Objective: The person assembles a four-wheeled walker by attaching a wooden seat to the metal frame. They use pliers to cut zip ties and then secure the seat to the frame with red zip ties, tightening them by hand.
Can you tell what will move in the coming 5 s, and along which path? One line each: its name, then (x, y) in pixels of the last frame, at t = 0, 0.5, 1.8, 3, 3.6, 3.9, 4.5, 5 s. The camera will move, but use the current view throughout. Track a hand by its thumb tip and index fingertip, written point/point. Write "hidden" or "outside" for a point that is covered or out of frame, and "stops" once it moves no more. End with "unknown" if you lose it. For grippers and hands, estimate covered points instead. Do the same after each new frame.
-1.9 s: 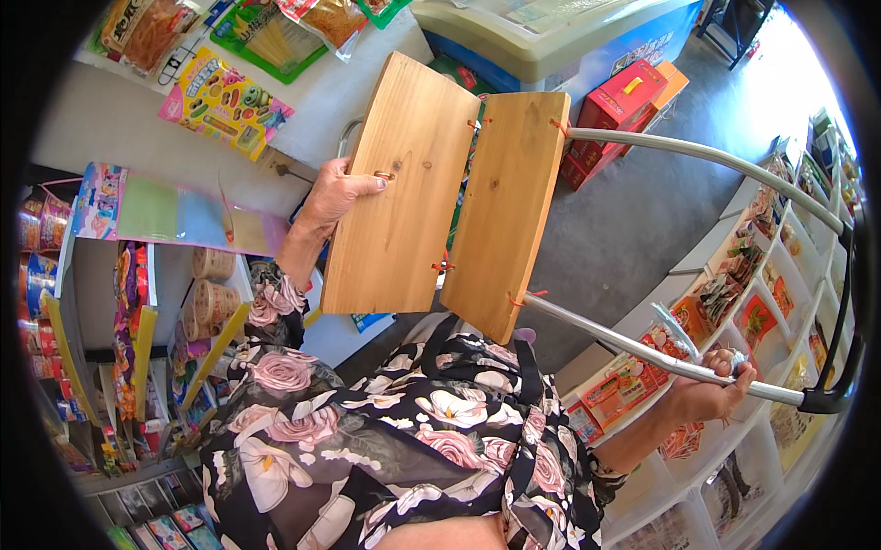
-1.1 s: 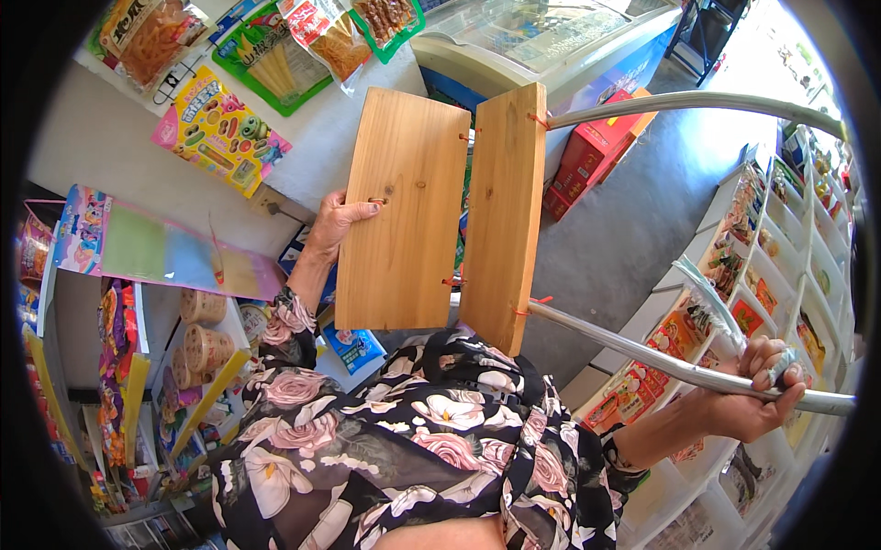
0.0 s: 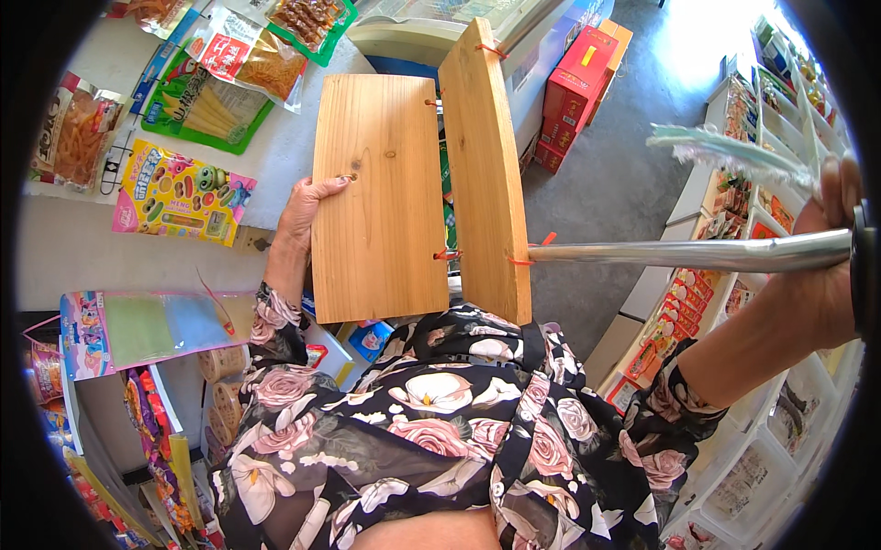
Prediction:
wheeled metal cart with wooden boards: (485, 176) (493, 167) (503, 188) (451, 164) (472, 223) (471, 234) (514, 206) (509, 207)
bundle of pale blue plastic string: hidden hidden (689, 272) (507, 247) hidden hidden hidden (483, 224)
left hand: (343, 181)/(349, 178) (352, 188)/(357, 184) (395, 202)/(391, 173) (379, 224)/(363, 162) (393, 286)/(369, 238) (391, 318)/(363, 250) (408, 207)/(406, 176) (411, 194)/(419, 158)

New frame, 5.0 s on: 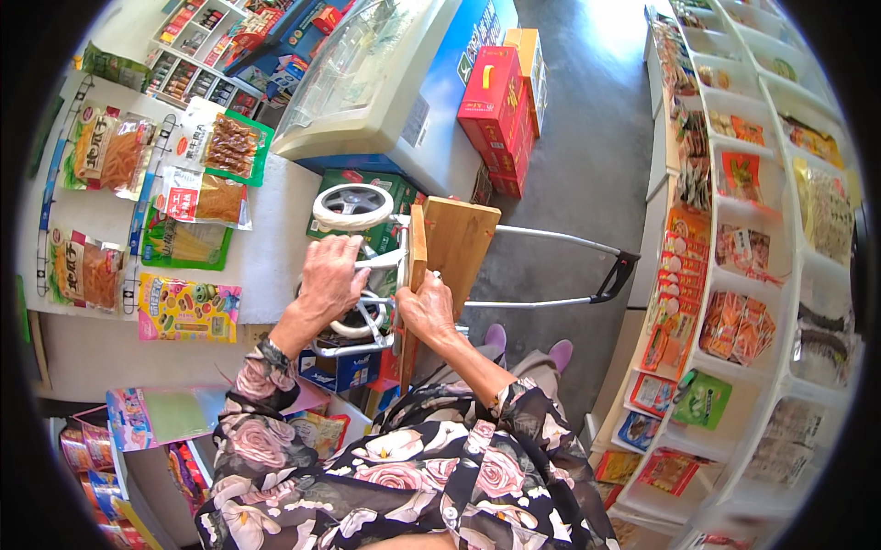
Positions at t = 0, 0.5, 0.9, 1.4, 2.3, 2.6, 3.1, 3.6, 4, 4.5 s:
wheeled metal cart with wooden boards: (454, 254) (437, 228) (446, 242) (437, 256) (427, 233) (437, 233) (443, 231) (437, 233) (438, 240) (435, 240)
bundle of pale blue plastic string: (436, 276) (455, 279) (471, 282) (689, 325) hidden hidden hidden hidden hidden hidden
left hand: (364, 271)/(361, 239) (384, 224)/(368, 256) (382, 245)/(365, 267) (387, 267)/(367, 286) (391, 286)/(378, 300) (403, 278)/(393, 294) (411, 274)/(401, 291) (410, 278)/(400, 293) (424, 280)/(413, 291) (427, 282)/(414, 291)
right hand: (405, 289)/(410, 280) (394, 262)/(405, 259) (480, 279)/(492, 261) (715, 301)/(713, 284) (478, 136)/(481, 130) (471, 111)/(475, 100) (477, 113)/(480, 112) (468, 117)/(471, 113) (477, 118)/(480, 114) (472, 111)/(475, 109)

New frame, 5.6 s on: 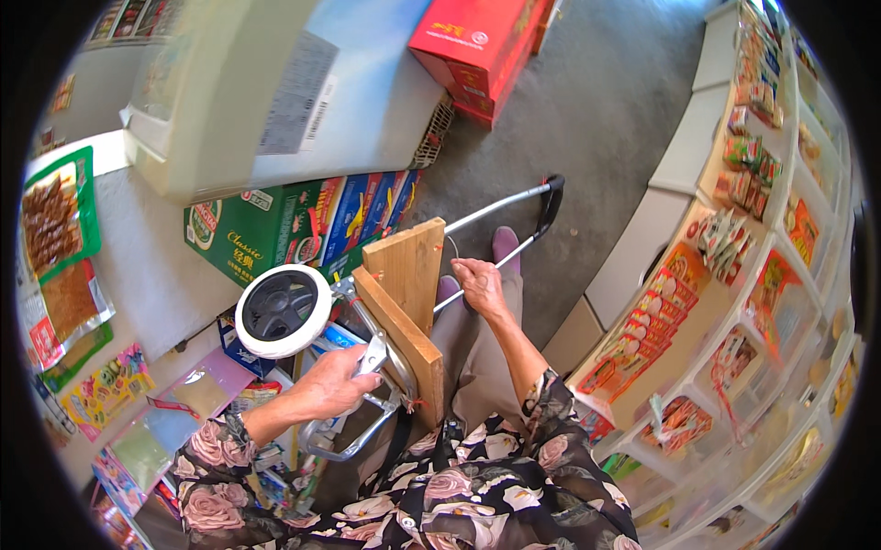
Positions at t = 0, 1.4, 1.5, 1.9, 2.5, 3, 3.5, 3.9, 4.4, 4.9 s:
wheeled metal cart with wooden boards: (410, 275) (428, 291) (425, 290) (406, 400) (333, 404) (310, 344) (317, 335) (313, 314) (293, 389) (293, 389)
short piece of thin wire: (454, 250) (525, 345) (528, 339) (478, 334) (396, 322) (328, 309) (331, 312) (380, 339) (398, 409) (400, 431)
left hand: (377, 380)/(369, 371) (358, 406)/(357, 336) (348, 403)/(343, 336) (358, 474)/(365, 437) (292, 434)/(294, 408) (220, 328)/(226, 299) (210, 322)/(215, 288) (210, 320)/(184, 271) (350, 426)/(357, 403) (402, 461)/(411, 435)
right hand: (457, 264)/(455, 261) (498, 339)/(490, 342) (504, 341)/(494, 341) (454, 398)/(450, 385) (379, 363)/(370, 358) (336, 312)/(340, 308) (336, 328)/(339, 318) (394, 359)/(390, 352) (410, 436)/(393, 426) (400, 459)/(387, 453)

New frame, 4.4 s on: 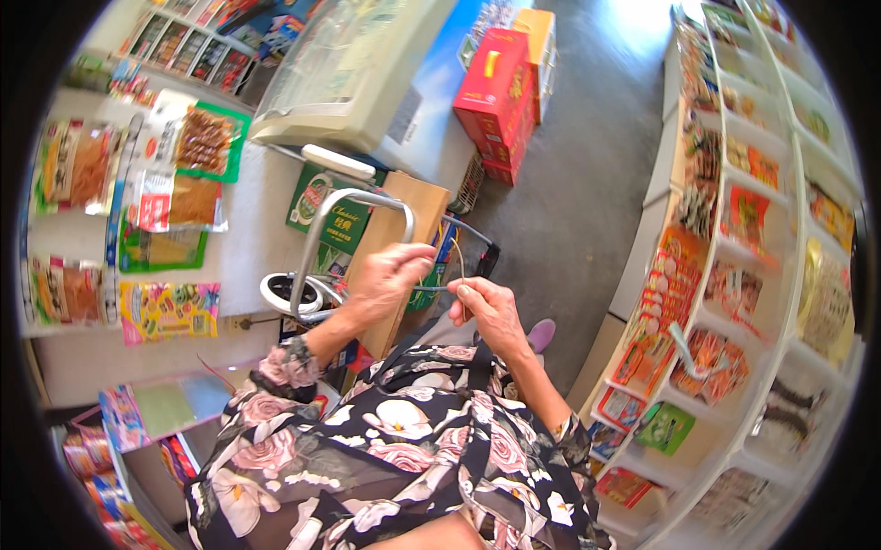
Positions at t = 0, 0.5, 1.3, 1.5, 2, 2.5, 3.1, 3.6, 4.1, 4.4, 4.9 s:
short piece of thin wire: (454, 279) (454, 276) (449, 313) (446, 315) (429, 307) (433, 317) (440, 317) (451, 305) (458, 308) stops
left hand: (423, 262)/(430, 250) (457, 285)/(464, 269) (451, 316)/(456, 294) (444, 314)/(449, 292) (430, 304)/(438, 284) (430, 315)/(442, 298) (439, 317)/(445, 310) (452, 304)/(459, 290) (452, 299)/(459, 282) (450, 300)/(459, 284) (449, 308)/(462, 296)
right hand: (463, 287)/(450, 290) (454, 304)/(443, 310) (450, 328)/(444, 338) (448, 327)/(439, 334) (431, 317)/(420, 322) (431, 326)/(428, 336) (446, 322)/(447, 326) (464, 305)/(463, 308) (464, 309)/(465, 314) (457, 313)/(461, 318) (459, 321)/(464, 323)

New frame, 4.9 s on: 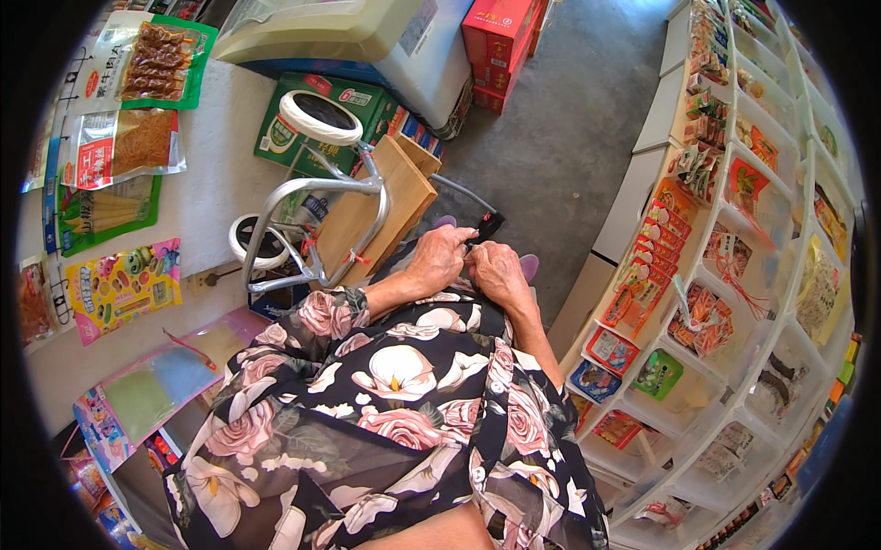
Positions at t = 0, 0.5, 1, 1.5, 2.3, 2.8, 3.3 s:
wheeled metal cart with wooden boards: (385, 202) (385, 202) (385, 202) (385, 202) (427, 178) (431, 172) (429, 169)
short piece of thin wire: (468, 247) (472, 229) (504, 226) (479, 242) (454, 252) (420, 207) (386, 184)
left hand: (460, 247)/(473, 232) (468, 237)/(472, 228) (386, 221)/(385, 202) (346, 207)/(321, 183) (311, 162)/(326, 180) (300, 164)/(320, 184) (292, 159)/(312, 182)
right hand: (470, 260)/(474, 263) (473, 241)/(468, 250) (505, 231)/(497, 242) (482, 250)/(487, 259) (461, 257)/(459, 269) (428, 208)/(417, 222) (397, 184)/(387, 200)

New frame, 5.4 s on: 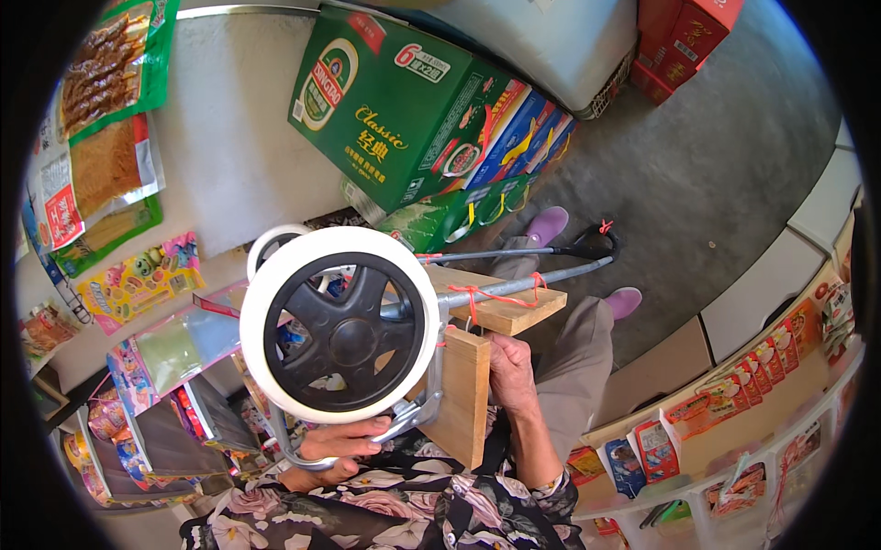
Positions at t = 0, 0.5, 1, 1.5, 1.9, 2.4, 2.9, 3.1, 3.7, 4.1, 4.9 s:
wheeled metal cart with wooden boards: (475, 291) (481, 301) (461, 320) (461, 324) (458, 328) (461, 335) (461, 339) (471, 344) (483, 347) (487, 339) (483, 339)
short piece of thin wire: (469, 324) (469, 339) (460, 363) hidden hidden hidden hidden hidden hidden (450, 358) hidden
left hand: (354, 466)/(377, 448) (371, 483)/(381, 457) (370, 468)/(385, 454) (353, 463)/(360, 448) (286, 429)/(290, 423) (303, 350)/(295, 347) (404, 311)/(373, 320) (444, 353)/(454, 350) (441, 352)/(458, 345) (444, 343)/(459, 339) (448, 357)/(461, 352)
right hand: (484, 339)/(474, 360) (486, 352)/(480, 381) (482, 375)/(473, 394) (484, 388)/(469, 394) (482, 395)/(470, 403) (477, 397)/(462, 405) (471, 398)/(457, 405) (469, 399)/(454, 398) (468, 376)/(453, 377) (471, 376)/(461, 379) (462, 374)/(454, 367)

